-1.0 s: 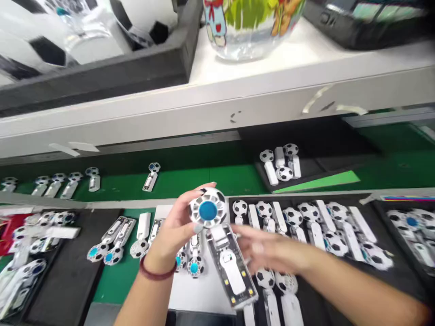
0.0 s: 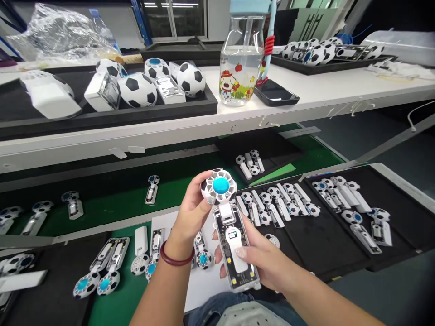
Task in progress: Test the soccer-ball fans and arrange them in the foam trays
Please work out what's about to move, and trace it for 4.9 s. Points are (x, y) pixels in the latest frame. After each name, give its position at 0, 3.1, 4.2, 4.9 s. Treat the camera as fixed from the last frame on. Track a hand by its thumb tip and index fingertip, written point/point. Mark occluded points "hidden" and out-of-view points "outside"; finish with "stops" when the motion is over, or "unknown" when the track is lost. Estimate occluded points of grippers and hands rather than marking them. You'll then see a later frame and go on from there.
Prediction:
soccer-ball handheld fan: (230, 228) (263, 154) stops
soccer-ball handheld fan: (152, 189) (251, 190) (257, 205) (280, 212)
left hand: (212, 197)/(210, 174) (264, 182)/(248, 175) (281, 210)/(252, 183) (305, 216)/(256, 190)
right hand: (233, 247)/(221, 212) (259, 153)/(261, 150) (257, 164)/(248, 156) (277, 190)/(271, 199)

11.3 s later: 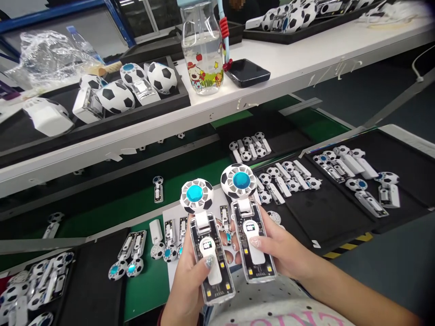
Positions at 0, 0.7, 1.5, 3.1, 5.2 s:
soccer-ball handheld fan: (249, 224) (247, 225) (251, 229) (252, 231) (227, 237)
soccer-ball handheld fan: (206, 241) (205, 241) (199, 244) (198, 245) hidden
left hand: (211, 247)/(197, 212) (211, 250)/(203, 216) (204, 259)/(200, 225) (207, 250)/(201, 225) unknown
right hand: (253, 238)/(238, 199) (257, 235)/(240, 199) (257, 237)/(245, 204) (257, 241)/(246, 209) (230, 243)/(222, 225)

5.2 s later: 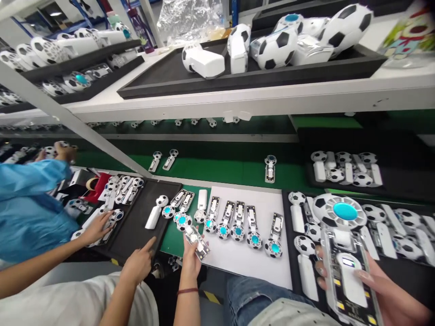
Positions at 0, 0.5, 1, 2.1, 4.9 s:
soccer-ball handheld fan: (345, 258) (388, 262) (429, 276) (363, 247) (384, 164)
soccer-ball handheld fan: hidden (237, 227) (272, 229) (244, 227) hidden
right hand: (356, 270)/(334, 239) (408, 270)/(366, 234) outside/(398, 245) (374, 250)/(345, 227) (388, 165)/(376, 163)

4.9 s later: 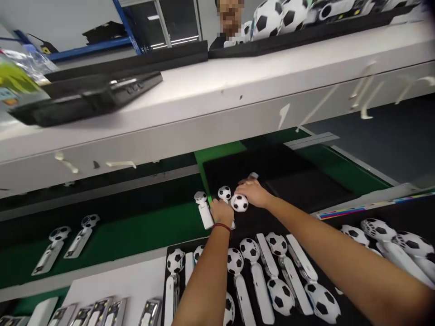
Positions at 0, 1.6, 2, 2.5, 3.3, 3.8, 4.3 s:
soccer-ball handheld fan: (243, 195) (167, 224) hidden hidden hidden hidden hidden
soccer-ball handheld fan: (203, 209) (221, 282) (220, 280) (286, 308) (327, 322) (321, 309) (328, 318)
soccer-ball handheld fan: (82, 236) (133, 227) (160, 254) (179, 272) (180, 289) (180, 298) (189, 315)
right hand: (243, 196)/(235, 197) (144, 287)/(149, 283) outside/(112, 313) unknown

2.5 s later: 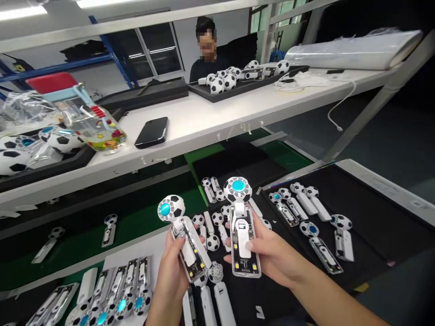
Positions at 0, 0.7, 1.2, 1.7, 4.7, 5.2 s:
soccer-ball handheld fan: (242, 226) (276, 222) (271, 219) (271, 221) hidden hidden
soccer-ball handheld fan: (184, 236) (212, 238) (208, 240) (214, 241) (28, 201) outside
left hand: (187, 232)/(182, 220) (218, 230)/(205, 217) (213, 239)/(199, 223) (224, 241)/(206, 220) outside outside
right hand: (243, 243)/(238, 205) (315, 235)/(278, 190) (301, 240)/(274, 191) (298, 239)/(265, 194) unknown

